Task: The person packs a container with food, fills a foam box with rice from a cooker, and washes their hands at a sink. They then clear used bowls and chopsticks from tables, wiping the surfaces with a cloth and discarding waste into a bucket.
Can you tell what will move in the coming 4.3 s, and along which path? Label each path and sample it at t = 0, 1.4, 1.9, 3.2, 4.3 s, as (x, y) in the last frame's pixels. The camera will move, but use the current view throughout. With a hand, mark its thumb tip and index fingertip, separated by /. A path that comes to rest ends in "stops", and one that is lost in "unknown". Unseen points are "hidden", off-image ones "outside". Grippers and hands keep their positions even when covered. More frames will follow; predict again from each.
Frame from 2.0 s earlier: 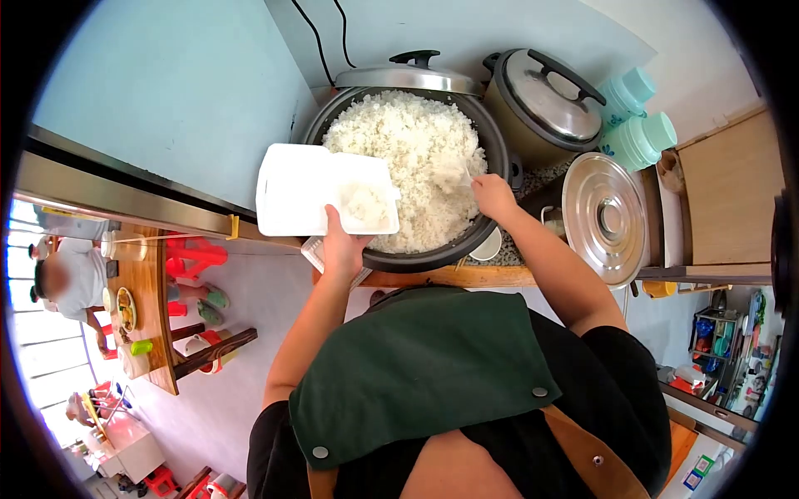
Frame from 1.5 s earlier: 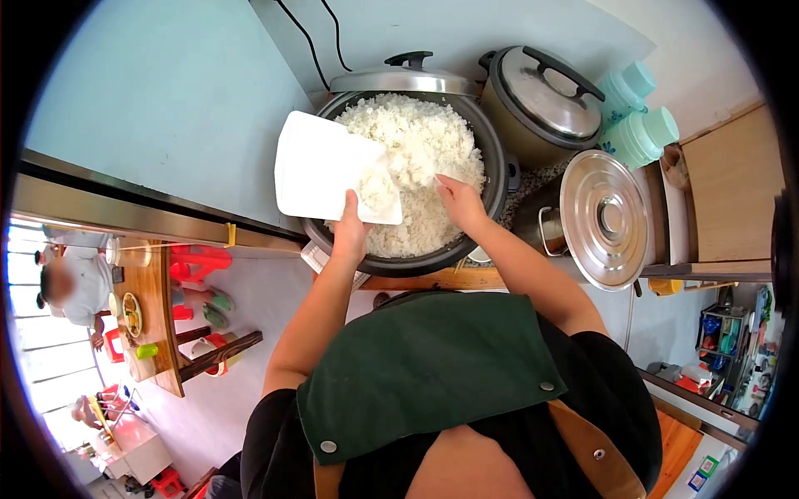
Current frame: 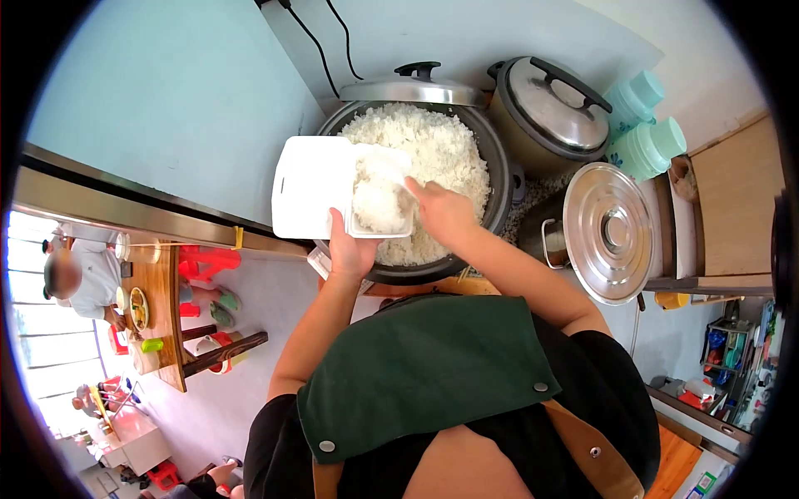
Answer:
white foam clamshell box: (343, 188) (327, 214) (330, 196) hidden (324, 215)
white plastic rice paddle: (390, 173) (440, 201) (373, 183) (423, 181) (374, 218)
left hand: (330, 208)/(361, 189) (311, 232)/(341, 211) (315, 211)/(353, 188) unknown
right hand: (428, 204)/(415, 181) (454, 200)/(446, 201) (419, 219)/(400, 197) (436, 194)/(429, 192) (418, 237)/(400, 218)

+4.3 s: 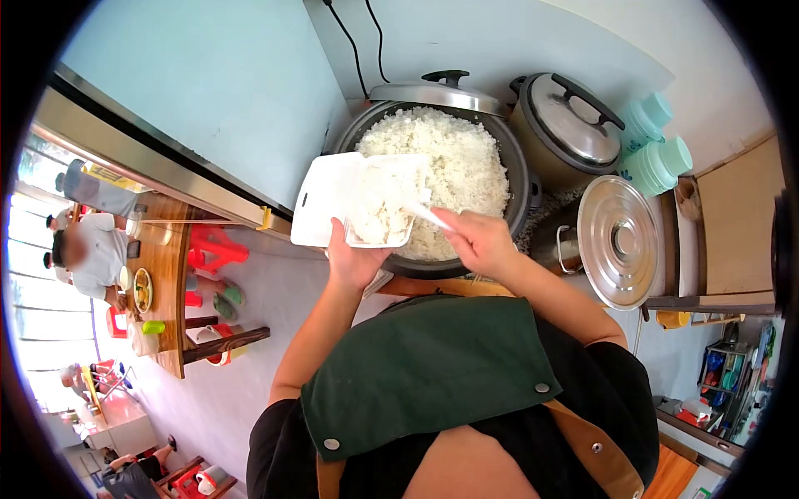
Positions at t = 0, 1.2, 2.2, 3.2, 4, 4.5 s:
white foam clamshell box: (358, 201) (351, 222) (361, 197) (421, 200) (430, 182) (393, 167)
white plastic rice paddle: (412, 205) (452, 179) (419, 181) (443, 142) (455, 130) (444, 174)
left hand: (334, 214)/(376, 196) (330, 240)/(365, 220) (341, 215)/(378, 194) (406, 190)/(391, 165) (414, 164)/(404, 148) (368, 163)/(401, 161)
right hand: (452, 226)/(438, 206) (464, 195)/(455, 195) (458, 222)/(442, 194) (447, 182)/(438, 185) (458, 167)/(438, 175) (465, 214)/(456, 198)

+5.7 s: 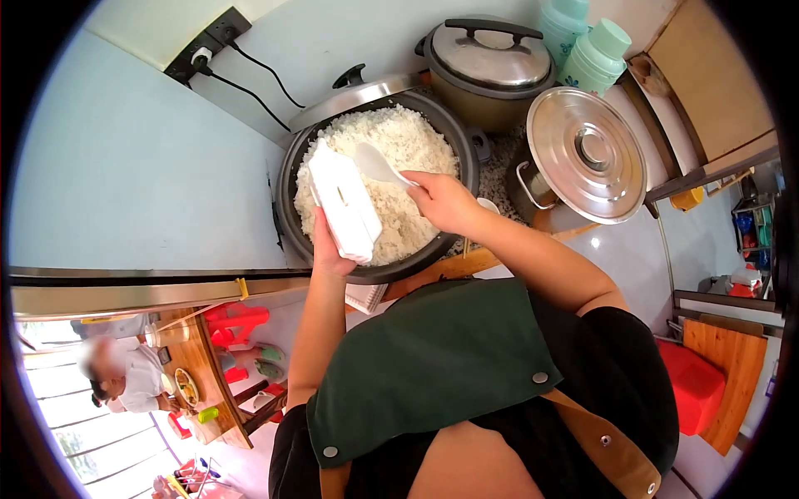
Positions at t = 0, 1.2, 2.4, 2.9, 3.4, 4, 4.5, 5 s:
white foam clamshell box: (343, 202) (337, 392) (339, 352) (383, 285) (610, 386) (665, 372) (742, 291) (776, 227)
white foam clamshell box: (365, 296) (365, 296) (365, 296) (365, 296) (382, 308) (662, 257) (736, 231) (767, 229)
white plastic rice paddle: (378, 166) hidden hidden (497, 228) (497, 228) hidden hidden hidden
large steel rice cooker lid with black handle: (353, 99) (352, 97) (365, 182) (366, 168) (366, 168) hidden hidden hidden
left hand: (311, 207)/(341, 191) (327, 406)/(335, 383) (327, 367)/(341, 346) (345, 314)/(337, 296) (402, 317)/(400, 299) (652, 282)/(643, 276) (729, 230)/(723, 229) (766, 222)/(763, 225)
right hand: (415, 187)/(408, 170) (350, 83)/(346, 73) (392, 160)/(377, 137) (414, 317)/(399, 279) (600, 399)/(602, 393) (661, 380)/(657, 378) (742, 297)/(739, 294) (776, 233)/(773, 234)

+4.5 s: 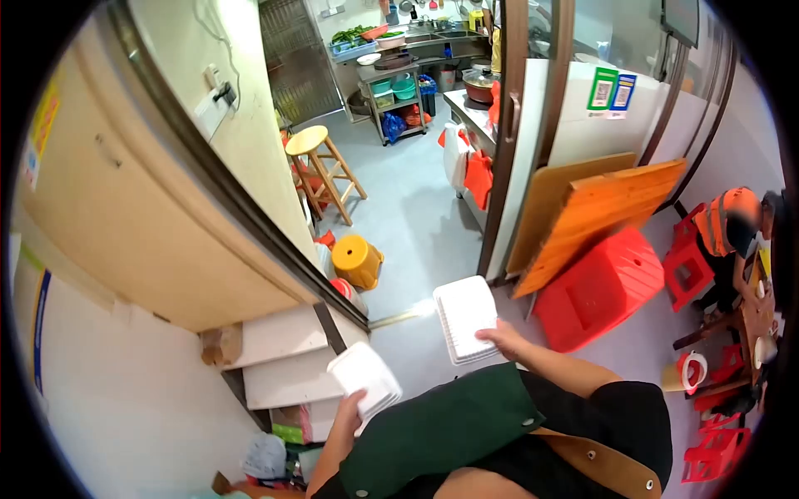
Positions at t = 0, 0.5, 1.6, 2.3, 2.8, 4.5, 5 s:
white foam clamshell box: (467, 319) (361, 144) (410, 55) (494, 56) (521, 83) hidden hidden
white foam clamshell box: (365, 378) (367, 187) (407, 63) (480, 58) (512, 81) hidden hidden
pinkish wiping cloth: hidden hidden hidden hidden hidden (466, 52) (418, 39)
left hand: (366, 392)/(368, 385) (360, 170)/(366, 172) (404, 57)/(409, 61) (491, 53)/(496, 62) (515, 77)/(517, 87) (467, 49)/(463, 50) (421, 40)/(419, 41)
right hand: (476, 334)/(472, 323) (370, 148)/(375, 147) (413, 53)/(423, 55) (485, 53)/(491, 60) (516, 79)/(526, 88) (525, 63)/(526, 64) (472, 35)/(471, 35)

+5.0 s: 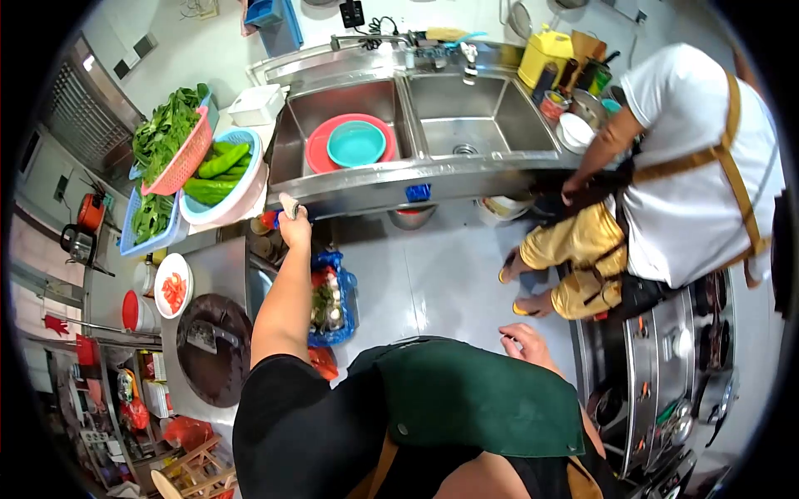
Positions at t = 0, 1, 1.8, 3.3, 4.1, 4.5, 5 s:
pinkish wiping cloth: (288, 205) (462, 111) (458, 97) (477, 108) (485, 130) (580, 346) outside
left hand: (303, 206)/(296, 210) (461, 102)/(463, 101) (457, 90)/(466, 100) (479, 97)/(481, 100) (480, 120)/(476, 128) (550, 272)/(559, 270) outside
right hand: (506, 338)/(505, 329) (472, 107)/(472, 104) (462, 95)/(463, 101) (469, 113)/(475, 113) (476, 134)/(493, 130) (583, 346)/(585, 339) outside

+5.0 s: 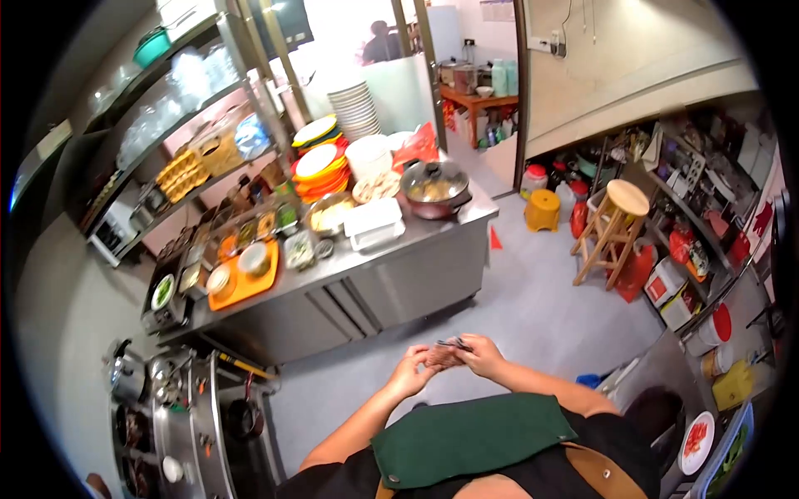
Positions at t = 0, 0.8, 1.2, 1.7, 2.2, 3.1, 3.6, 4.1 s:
pinkish wiping cloth: (443, 356) (585, 205) (530, 135) (499, 107) (440, 96) (369, 88) (359, 96) (331, 94)
left hand: (437, 368)/(435, 359) (583, 189)/(584, 193) (531, 133)/(526, 127) (495, 102)/(495, 104) (435, 94)/(433, 95) (355, 122)/(357, 125) (321, 122)/(322, 123) (312, 131)/(312, 133)
right hand: (453, 350)/(450, 344) (588, 212)/(585, 215) (536, 141)/(533, 143) (504, 104)/(504, 104) (440, 94)/(439, 94) (370, 84)/(366, 87) (358, 95)/(356, 97) (331, 91)/(329, 94)

